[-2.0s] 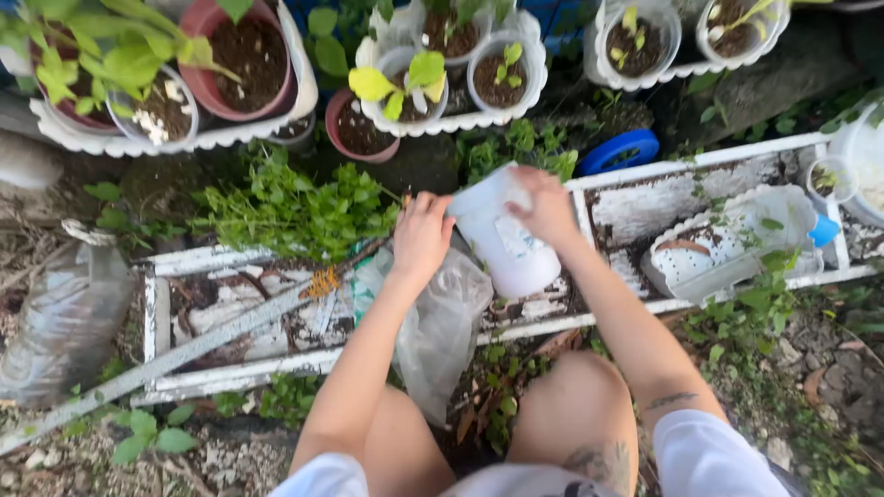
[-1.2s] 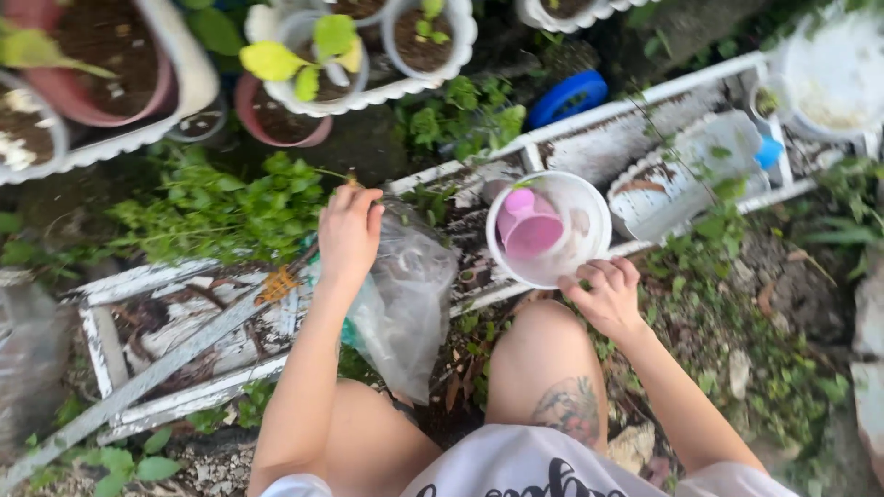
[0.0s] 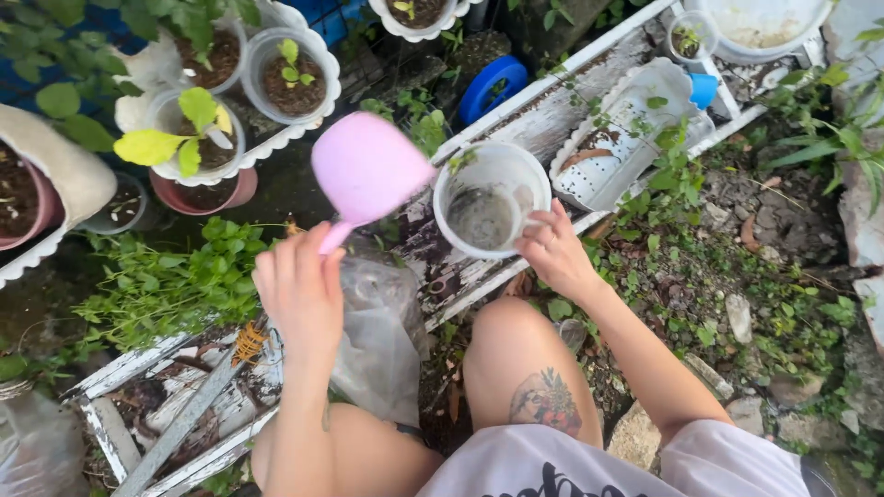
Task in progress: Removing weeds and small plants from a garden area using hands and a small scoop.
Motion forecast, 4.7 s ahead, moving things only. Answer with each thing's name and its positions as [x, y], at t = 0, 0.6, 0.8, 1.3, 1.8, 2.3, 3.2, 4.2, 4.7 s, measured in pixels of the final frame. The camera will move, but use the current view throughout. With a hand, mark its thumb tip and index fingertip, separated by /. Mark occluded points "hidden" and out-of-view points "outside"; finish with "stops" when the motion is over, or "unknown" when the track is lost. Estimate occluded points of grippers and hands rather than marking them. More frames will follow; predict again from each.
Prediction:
white plastic tub: [492, 199] [521, 162] [533, 155] [658, 216] [820, 297] [695, 270] stops
pink plastic scoop: [367, 168] [366, 204] [371, 205] [418, 194] [513, 181] [527, 194] [538, 230] [613, 224] [629, 223]
clear plastic cup: [570, 334] [570, 334] [570, 334] [570, 334] [570, 334] [570, 334] [731, 367] [716, 359] [716, 359]
bunch of broad-leaved vine weeds: hidden hidden hidden [580, 293] [580, 293] [580, 293] [580, 293] [584, 312] [575, 313]
left hand: [345, 254]/[327, 226] [339, 260]/[327, 239] [346, 261]/[335, 240] [384, 248]/[378, 228] [474, 224]/[473, 203] [491, 230]/[488, 209] [504, 252]/[499, 234] [585, 243]/[578, 228] [599, 238]/[593, 221]
right hand: [525, 251]/[519, 246] [550, 207]/[535, 183] [554, 202]/[528, 187] [705, 255]/[747, 235] [785, 302]/[800, 292] [590, 304]/[611, 282] [708, 388]/[717, 390] [585, 346]/[605, 321] [607, 331]/[611, 314]

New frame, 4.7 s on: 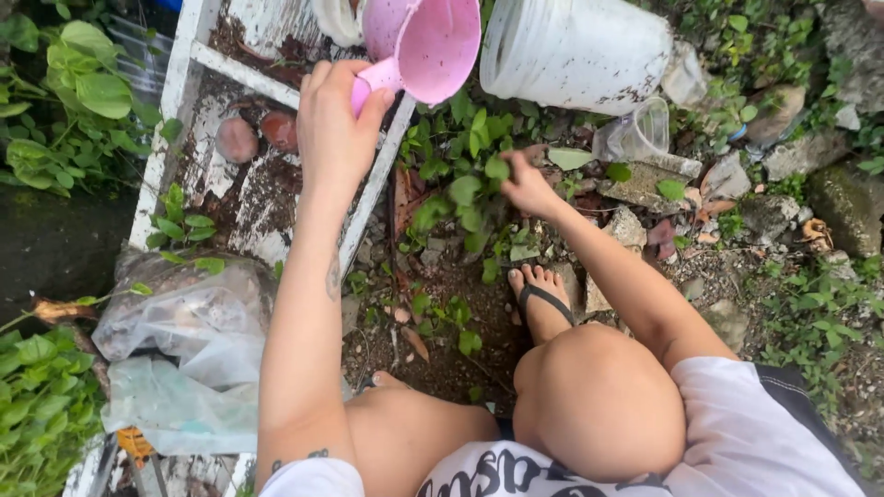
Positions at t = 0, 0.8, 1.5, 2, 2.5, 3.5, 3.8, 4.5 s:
pink plastic scoop: [421, 41] [396, 50] [354, 102] [331, 98] stops
bunch of broad-leaved vine weeds: [472, 173] [500, 170] [485, 158] [508, 171] [601, 202] [548, 178] [567, 154] hidden
left hand: [389, 94]/[367, 72] [366, 109]/[343, 87] [305, 140]/[291, 127] [472, 181]/[478, 146] [507, 170]/[503, 141] [553, 179]/[555, 177] [576, 134]/[579, 143] [669, 1]/outside
right hand: [505, 180]/[503, 156] [585, 173]/[572, 150] [490, 162]/[502, 166] [521, 160]/[520, 169] [622, 174]/[615, 193] [613, 62]/[618, 39] [602, 128]/[607, 53] unknown

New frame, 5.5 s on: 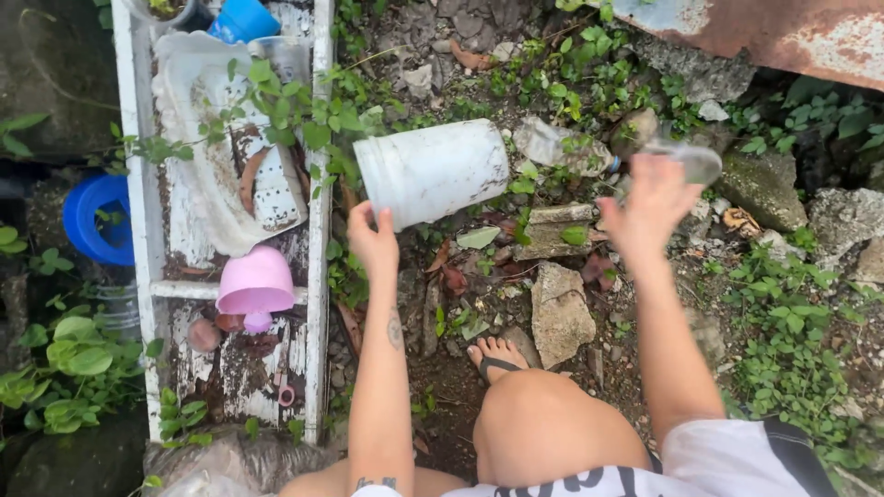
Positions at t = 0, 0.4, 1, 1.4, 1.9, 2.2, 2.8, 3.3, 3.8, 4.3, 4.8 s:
white plastic tub: [431, 171] [488, 160] [763, 229] [721, 218] [672, 225] [688, 211] [637, 285] stops
bunch of small leafy weeds: hidden hidden hidden [370, 257] [357, 272] [365, 277] [347, 290] [346, 278] [386, 293] [529, 238] [729, 105]
left hand: [390, 210]/[374, 203] [507, 230]/[511, 223] [371, 242]/[358, 218] [364, 265]/[351, 245] [390, 303]/[376, 279] [384, 301]/[372, 294] [379, 312]/[378, 312] [346, 294]/[348, 287] [375, 281]/[376, 275] [465, 280]/[469, 271] [487, 273]/[482, 269]
right hand: [612, 202]/[642, 164] [534, 192]/[558, 180] [843, 281]/[849, 277] [692, 266]/[722, 259] [675, 257]/[678, 260] [675, 250]/[702, 259] [353, 291]/[357, 277] [344, 283]/[352, 281] [376, 297]/[378, 291] [529, 244]/[522, 245] [745, 75]/[718, 81]

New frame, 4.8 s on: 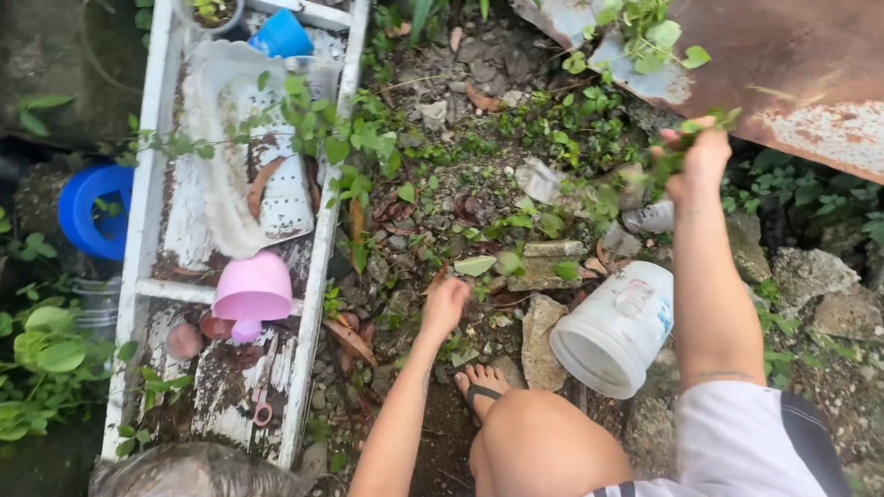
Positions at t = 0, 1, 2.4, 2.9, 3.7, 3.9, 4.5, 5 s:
bunch of small leafy weeds: [680, 149] [627, 12] hidden hidden hidden hidden hidden hidden
bunch of thin-stemmed weeds: [580, 145] [580, 145] [568, 179] [561, 194] [577, 180] [582, 180] [578, 182] [575, 177]
left hand: [468, 290]/[464, 287] [436, 204]/[406, 172] [454, 259]/[437, 227] [532, 219]/[530, 199] [544, 196]/[549, 197] [551, 189]/[557, 190] [549, 196]/[555, 195] [535, 189]/[538, 187]
right hand: [692, 125]/[671, 129] outside [538, 221]/[534, 226] [561, 195]/[551, 193] [605, 144]/[635, 145] [621, 135]/[631, 131] [616, 142]/[613, 149] [578, 168]/[572, 170]

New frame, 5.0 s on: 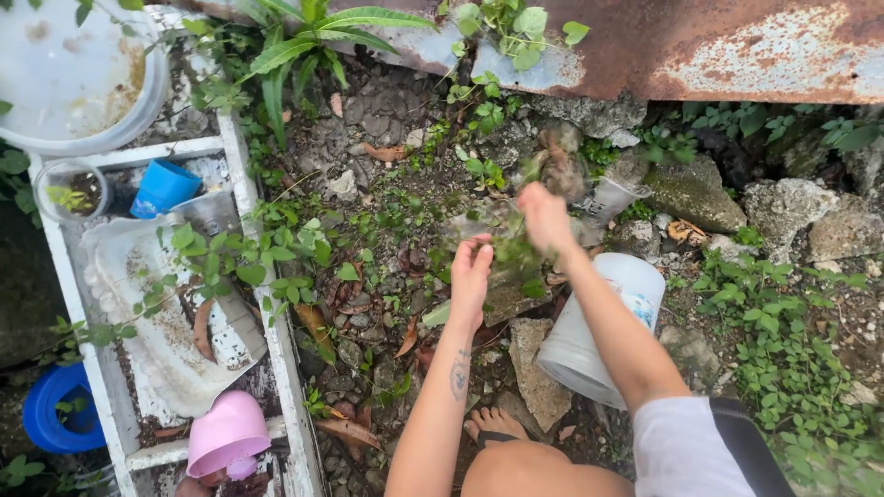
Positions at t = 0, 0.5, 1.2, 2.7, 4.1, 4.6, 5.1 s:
bunch of thin-stemmed weeds: [517, 237] [431, 305] [411, 326] [300, 298] hidden hidden hidden
long leafy vine: [249, 255] [249, 255] [249, 255] [249, 255] [249, 255] [208, 260] [246, 249]
left hand: [487, 246]/[490, 240] [396, 302]/[403, 303] [379, 335]/[398, 327] [317, 319]/[314, 305] [335, 363]/[319, 350] [307, 375]/[301, 361] [301, 369]/[299, 354]
right hand: [528, 199]/[524, 201] [449, 289]/[439, 282] [419, 356]/[410, 353] [338, 367]/[315, 305] [264, 275]/[249, 231] [260, 250]/[250, 250] [307, 243]/[313, 243]

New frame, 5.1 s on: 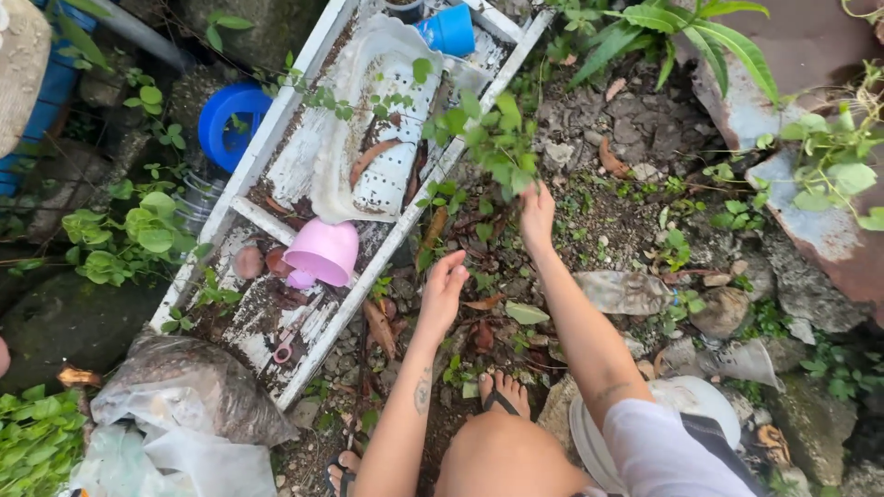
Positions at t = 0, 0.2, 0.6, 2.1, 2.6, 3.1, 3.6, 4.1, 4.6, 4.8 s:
long leafy vine: [500, 145] [536, 182] [618, 290] outside hidden hidden hidden hidden hidden hidden
small clump of green weeds: hidden hidden hidden hidden [743, 233] [721, 220] [707, 243] [703, 259] [862, 262] outside
left hand: [462, 268]/[463, 254] [471, 272]/[471, 256] [509, 293]/[501, 262] [521, 279]/[516, 255] [525, 289]/[522, 265] [516, 293]/[513, 269] [521, 287]/[518, 267] [519, 282]/[517, 263] [509, 278]/[505, 258] [510, 285]/[504, 263]
right hand: [534, 182]/[531, 183] [558, 228]/[550, 227] [652, 325]/[643, 330] [859, 192]/outside [769, 262]/[803, 229] [733, 222]/[736, 214] [724, 241]/[725, 242] [728, 260]/[729, 253] unknown

